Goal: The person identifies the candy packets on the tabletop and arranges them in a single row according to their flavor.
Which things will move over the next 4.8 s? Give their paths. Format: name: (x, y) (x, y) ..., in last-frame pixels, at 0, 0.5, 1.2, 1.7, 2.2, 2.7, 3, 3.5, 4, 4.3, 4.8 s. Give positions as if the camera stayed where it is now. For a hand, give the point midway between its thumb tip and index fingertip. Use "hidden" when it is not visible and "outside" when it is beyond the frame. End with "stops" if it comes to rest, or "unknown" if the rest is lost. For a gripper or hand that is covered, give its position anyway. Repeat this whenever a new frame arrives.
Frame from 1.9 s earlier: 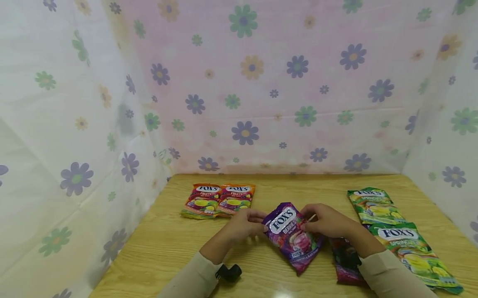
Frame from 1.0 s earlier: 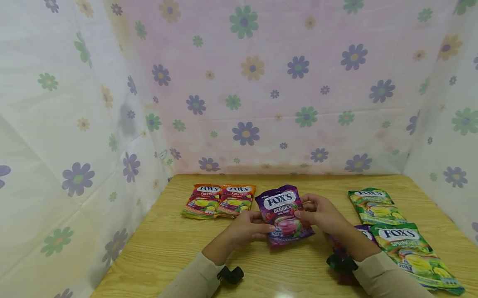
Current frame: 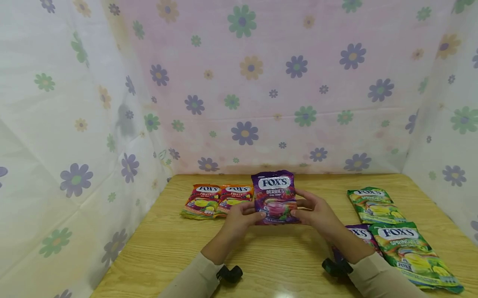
left hand: (258, 207) (251, 201) (247, 204) (247, 207) (248, 208) (248, 210) (249, 210) (248, 209) (248, 210) (247, 210) (254, 210)
right hand: (288, 199) (284, 201) (284, 205) (285, 206) (284, 208) (284, 209) (284, 209) (285, 208) (285, 208) (285, 208) (290, 204)

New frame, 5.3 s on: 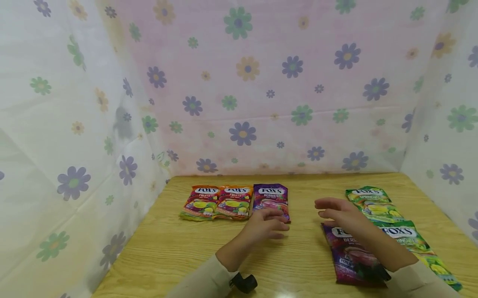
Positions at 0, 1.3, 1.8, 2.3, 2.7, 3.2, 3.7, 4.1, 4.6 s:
purple Fox's Berries candy packet: (353, 255) (359, 254) (352, 254) (349, 253) (346, 249) (338, 234) (327, 217) (322, 206) (314, 199)
left hand: (279, 217) (322, 239) (317, 238) (315, 242) (314, 236) (309, 222) (298, 207) (293, 198) (288, 193)
right hand: (312, 206) (363, 229) (356, 231) (352, 236) (350, 230) (345, 216) (333, 203) (327, 194) (319, 191)

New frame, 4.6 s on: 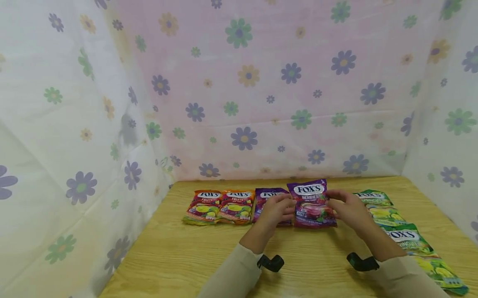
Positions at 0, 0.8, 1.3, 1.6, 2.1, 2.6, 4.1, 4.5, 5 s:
left hand: (289, 197) (287, 199) (286, 199) (286, 200) (286, 200) (287, 202) (298, 196) (316, 191) (340, 201)
right hand: (320, 195) (316, 200) (315, 200) (315, 202) (314, 204) unknown

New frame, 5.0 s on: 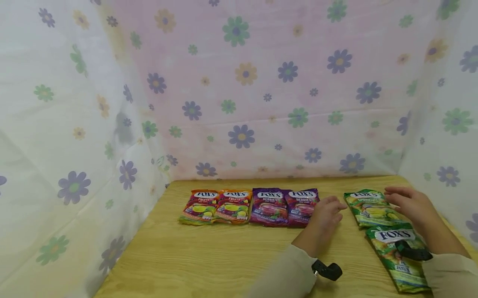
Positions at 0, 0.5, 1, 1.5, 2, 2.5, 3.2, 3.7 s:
green Fox's Spring Tea candy packet: (372, 209) (372, 209) (369, 209) (364, 207) (363, 201) (352, 202) (345, 207) (344, 208)
left hand: (337, 200) (338, 208) (338, 207) (337, 204) (331, 198) (321, 198) (319, 202) (321, 202)
right hand: (379, 190) (384, 196) (378, 197) (372, 195) (369, 188) (357, 192) (351, 195) (352, 198)

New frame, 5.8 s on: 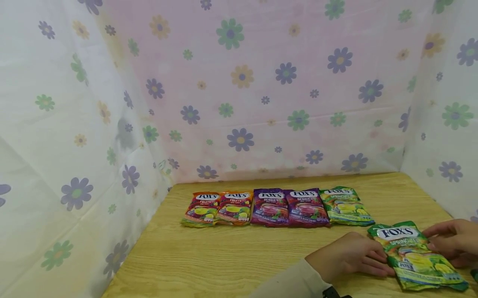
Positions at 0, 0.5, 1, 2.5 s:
green Fox's Spring Tea candy packet: (415, 256) (413, 245) (403, 217) (377, 199)
left hand: (382, 255) (382, 244) (373, 223) (355, 199)

